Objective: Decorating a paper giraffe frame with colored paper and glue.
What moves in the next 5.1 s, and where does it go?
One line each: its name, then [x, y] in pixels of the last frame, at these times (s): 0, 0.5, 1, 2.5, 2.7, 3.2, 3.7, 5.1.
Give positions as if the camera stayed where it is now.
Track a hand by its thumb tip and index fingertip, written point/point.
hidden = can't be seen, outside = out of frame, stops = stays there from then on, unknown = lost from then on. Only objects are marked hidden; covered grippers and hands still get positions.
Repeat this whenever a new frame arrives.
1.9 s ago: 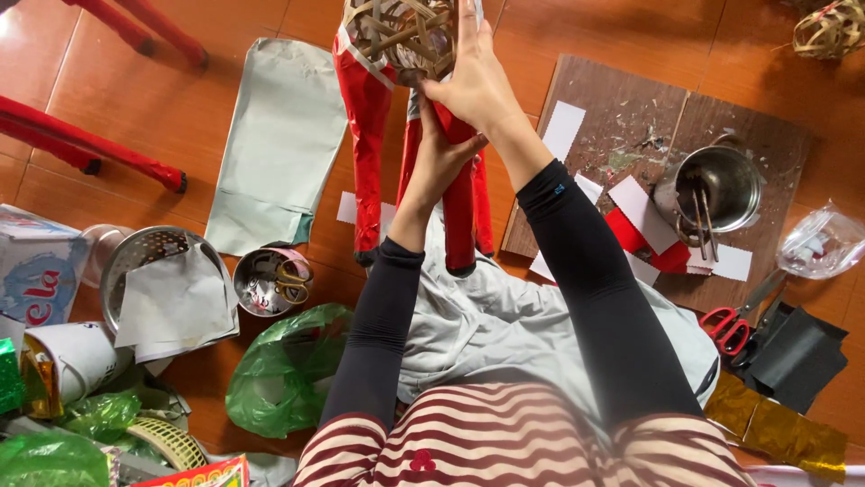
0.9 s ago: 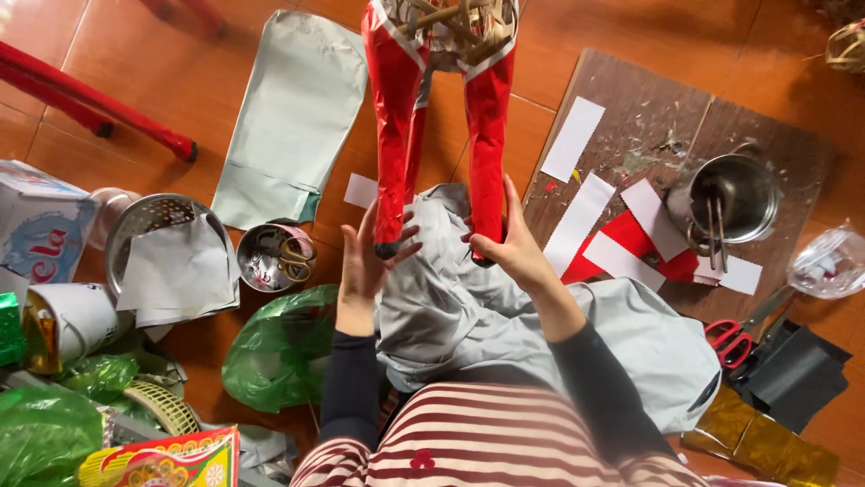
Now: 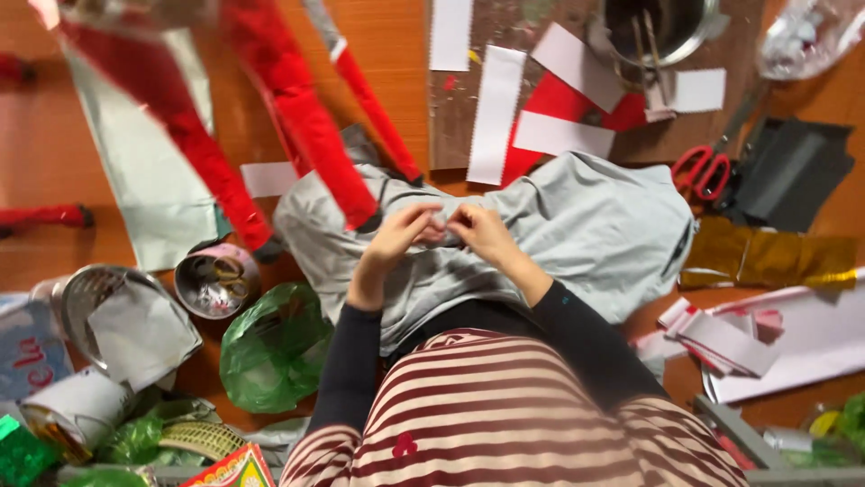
red paper strip with white back: [496, 115] [496, 115] [496, 115] [468, 120] [483, 123] [484, 115] [481, 112] [474, 115]
wooden glue brush: [639, 51] [639, 51] [639, 51] [633, 46] [632, 46] [524, 117] [507, 153] [640, 34]
left hand: [425, 212]/[437, 208] [485, 161]/[462, 146] [477, 158]/[454, 129] [459, 159]/[449, 147] [475, 163]/[479, 148] [479, 152]/[484, 150] [477, 160]/[484, 153] [471, 150]/[481, 147]
right hand: [451, 219]/[454, 222] [636, 87]/[636, 61] [707, 113]/[719, 102] [645, 84]/[637, 67] [638, 76]/[638, 62] [558, 161]/[549, 141] [534, 197]/[524, 175] [564, 110]/[568, 84]

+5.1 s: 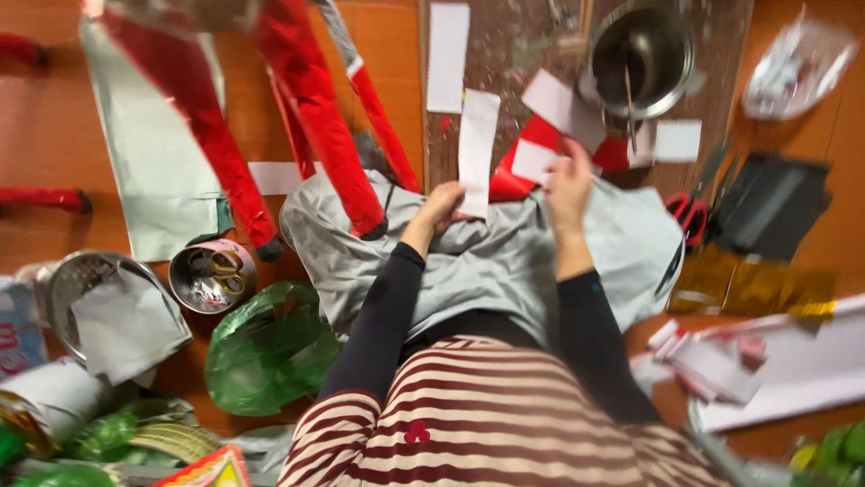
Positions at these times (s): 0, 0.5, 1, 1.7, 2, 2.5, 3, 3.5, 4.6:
bamboo giraffe frame with red paper legs: [230, 61] [230, 61] [230, 61] [230, 61] [230, 61] [230, 61] [225, 15] [227, 11] [256, 28]
red paper strip with white back: [476, 152] [506, 148] [494, 136] outside outside [273, 9] outside outside outside
left hand: [466, 186]/[477, 185] [491, 152]/[501, 147] [462, 155]/[497, 166] [285, 44]/[302, 8] [286, 23]/outside [278, 6]/outside [292, 1]/outside [300, 17]/outside [321, 17]/outside
right hand: [559, 163]/[566, 139] [565, 150]/[536, 159] [491, 150]/[491, 160] outside outside outside outside outside outside

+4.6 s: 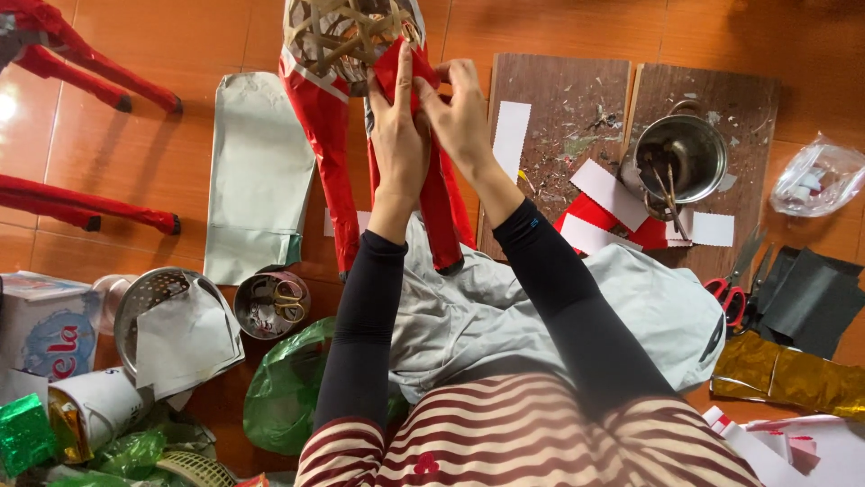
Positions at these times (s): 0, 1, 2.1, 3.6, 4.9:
bamboo giraffe frame with red paper legs: [365, 101] [373, 97] [369, 130] [370, 110] [370, 110]
red paper strip with white back: [397, 66] [406, 73] hidden [437, 70] [437, 70]
wooden glue brush: [664, 193] [664, 193] [664, 193] [664, 193] [656, 216]
red paper strip with white back: [584, 214] [584, 214] [584, 214] [573, 250] [541, 212]
left hand: [412, 99]/[403, 48] [460, 201]/[429, 166] [434, 246]/[465, 236] [509, 248]/[522, 243] [497, 246]/[492, 229]
right hand: [420, 81]/[428, 76] [447, 62]/[435, 61] [523, 243]/[526, 235] [526, 255]/[531, 231] [654, 256]/[646, 252]

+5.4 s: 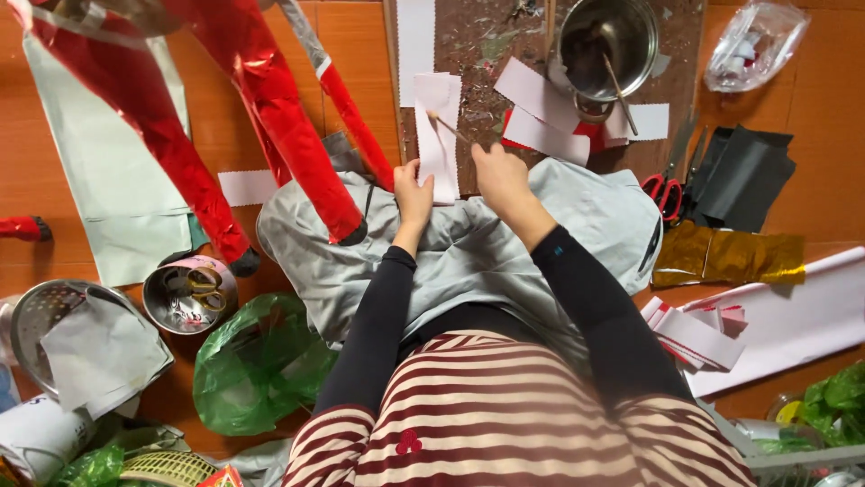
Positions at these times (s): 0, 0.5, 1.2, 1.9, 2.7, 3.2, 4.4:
wooden glue brush: [454, 131] [448, 151] [444, 202] [482, 208] [604, 102] [634, 81] [634, 81]
red paper strip with white back: [437, 135] [432, 138] [430, 134] [433, 119] [441, 132] [451, 118] [412, 168]
left hand: [430, 175]/[418, 159] [429, 177]/[432, 169] [423, 169]/[431, 173] [422, 154]/[437, 149] [428, 163]/[444, 162] [427, 142]/[440, 131] [353, 216]/[342, 216]
right hand: [484, 164]/[476, 148] [484, 196]/[474, 167] [483, 245]/[467, 228] [502, 252]/[498, 237] [589, 165]/[597, 144] [460, 202]/[442, 173] [455, 134]/[445, 123]

